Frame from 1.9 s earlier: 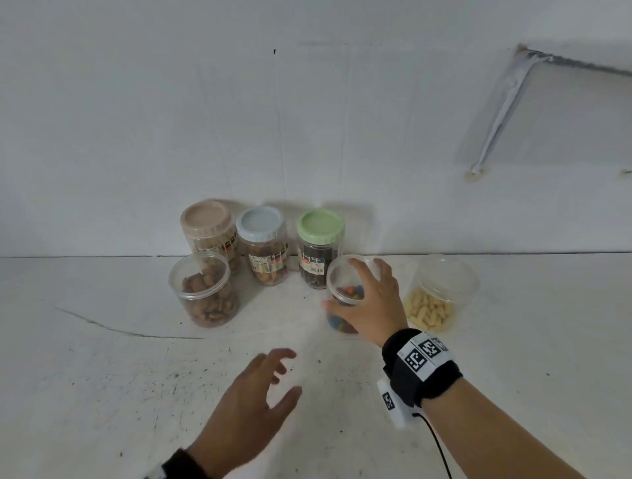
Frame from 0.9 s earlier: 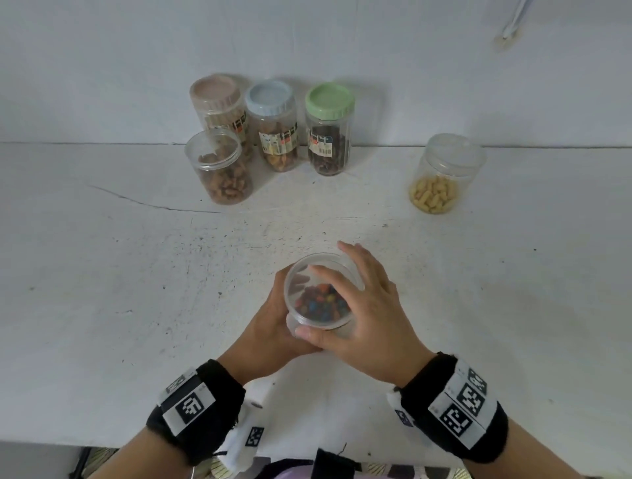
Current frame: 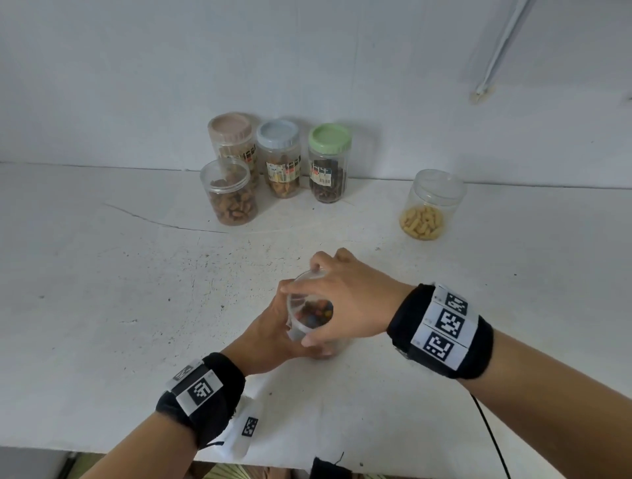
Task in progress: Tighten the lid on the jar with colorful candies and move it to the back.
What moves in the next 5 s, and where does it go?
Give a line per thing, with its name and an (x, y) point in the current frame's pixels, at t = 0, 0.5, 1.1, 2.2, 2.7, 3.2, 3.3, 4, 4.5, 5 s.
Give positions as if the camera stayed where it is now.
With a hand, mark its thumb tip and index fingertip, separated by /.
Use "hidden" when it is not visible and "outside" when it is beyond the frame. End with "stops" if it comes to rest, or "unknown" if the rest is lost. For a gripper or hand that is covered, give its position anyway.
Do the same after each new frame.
clear jar of colorful candies: (315, 316) (317, 322) (315, 322) (314, 305) (288, 276) hidden hidden hidden (273, 200) (273, 200)
clear lid of candy jar: (318, 300) (319, 306) (318, 308) (315, 290) (289, 251) hidden hidden hidden (271, 181) (271, 181)
left hand: (330, 349)/(311, 285) (324, 353)/(313, 290) (320, 352)/(318, 287) (313, 338)/(303, 280) (247, 402)/(255, 358) unknown
right hand: (300, 339)/(287, 290) (305, 342)/(287, 295) (300, 344)/(280, 305) (289, 330)/(323, 264) (266, 279)/(299, 240) unknown

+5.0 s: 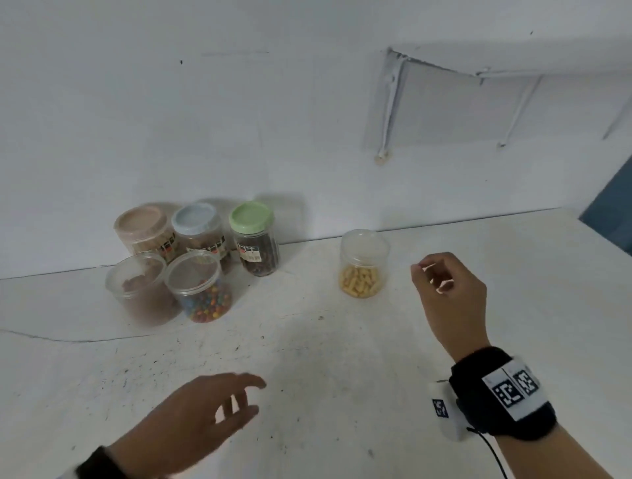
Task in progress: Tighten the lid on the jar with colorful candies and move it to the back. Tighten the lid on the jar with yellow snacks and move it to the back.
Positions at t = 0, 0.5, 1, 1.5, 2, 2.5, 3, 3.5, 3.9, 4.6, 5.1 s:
clear jar of yellow snacks: (362, 268) (361, 267) (355, 295) (264, 406) (224, 469) (221, 463) (218, 471) (218, 467) (220, 463) (219, 466) (215, 465)
clear lid of yellow snack jar: (364, 246) (362, 246) (357, 272) (285, 361) (210, 462) (210, 458) (207, 457) (208, 458) (209, 454) stops

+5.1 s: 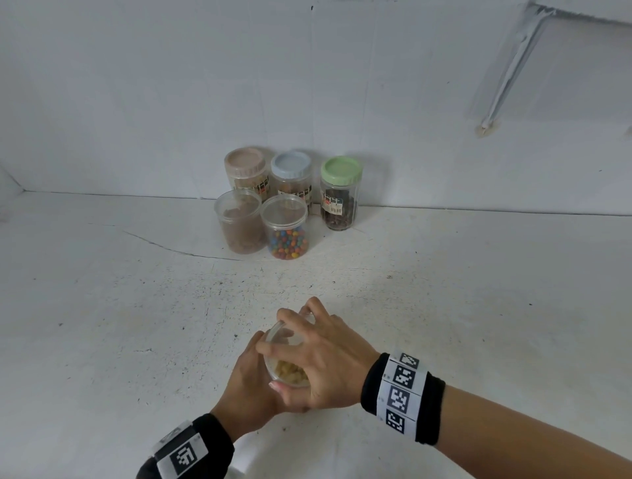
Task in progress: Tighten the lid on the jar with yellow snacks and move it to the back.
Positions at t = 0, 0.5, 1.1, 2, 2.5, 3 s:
clear jar of yellow snacks: (294, 365) (309, 359) (325, 291) (331, 230) stops
clear lid of yellow snack jar: (296, 352) (308, 348) (326, 270) (331, 215) stops
left hand: (313, 394)/(299, 333) (306, 412)/(290, 325) (300, 278)/(294, 256) (318, 245)/(314, 247) (289, 233)/(268, 217) (277, 232)/(274, 218)
right hand: (273, 384)/(260, 343) (292, 394)/(323, 313) (331, 289)/(332, 270) (335, 221)/(365, 206) (328, 197)/(355, 186) (332, 195)/(351, 189)

